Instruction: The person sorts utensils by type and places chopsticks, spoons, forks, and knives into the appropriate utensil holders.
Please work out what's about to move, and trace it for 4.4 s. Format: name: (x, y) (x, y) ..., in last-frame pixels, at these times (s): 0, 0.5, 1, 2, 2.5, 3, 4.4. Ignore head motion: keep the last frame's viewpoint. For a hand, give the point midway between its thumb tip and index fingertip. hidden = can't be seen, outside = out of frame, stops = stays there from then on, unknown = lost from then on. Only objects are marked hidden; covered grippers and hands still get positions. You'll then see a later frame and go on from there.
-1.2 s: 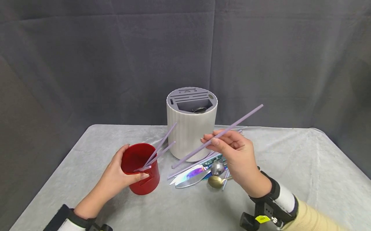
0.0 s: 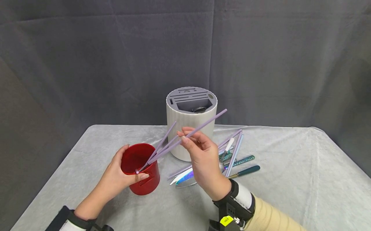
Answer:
purple chopstick: (187, 137) (169, 148) (152, 161) (147, 165) stops
gold spoon with dark green handle: (235, 175) (235, 175) (235, 175) (235, 175) (235, 175) (243, 179) (238, 178)
left hand: (141, 156) (141, 156) (141, 156) (141, 157) (141, 156) (131, 143) (178, 107)
right hand: (184, 136) (170, 146) (156, 159) (230, 158) (238, 158) (237, 165) (233, 176)

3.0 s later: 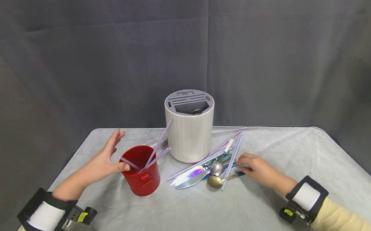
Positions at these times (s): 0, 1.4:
left hand: (131, 145) (176, 109)
right hand: (235, 165) (232, 176)

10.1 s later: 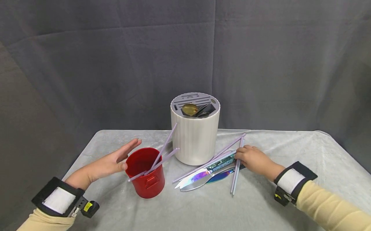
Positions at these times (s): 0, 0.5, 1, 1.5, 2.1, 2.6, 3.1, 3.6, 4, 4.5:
light blue chopstick: (238, 167) (238, 168) (244, 147) (230, 136) (194, 134) (171, 146) (168, 149) stops
purple chopstick: (236, 166) (236, 166) (236, 166) (236, 166) (236, 166) (236, 166) (236, 166) (234, 168) (232, 158) (229, 136)
left hand: (141, 149) (145, 160) stops
right hand: (236, 158) (237, 161) (241, 149) (216, 145) (181, 141) (162, 156) (185, 162) (237, 157) (238, 159) (216, 149)

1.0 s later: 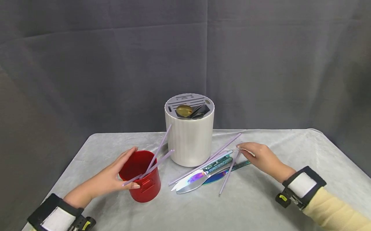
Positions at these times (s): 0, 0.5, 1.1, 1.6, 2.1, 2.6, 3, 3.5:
light blue chopstick: (239, 147) (225, 136) (189, 135) (166, 148) (163, 151) stops
purple chopstick: (230, 171) (230, 171) (230, 171) (230, 171) (230, 171) (230, 168) (227, 159) (222, 137)
right hand: (237, 149) (211, 146) (176, 143) (157, 158) (180, 163) (233, 157) (234, 159) (212, 150)

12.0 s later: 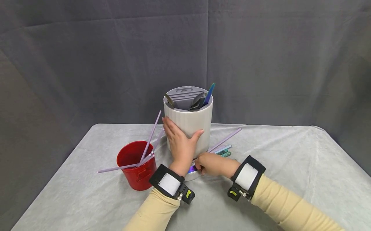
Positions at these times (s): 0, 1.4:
silver table knife: (203, 169) (244, 118)
right hand: (205, 168) (237, 125)

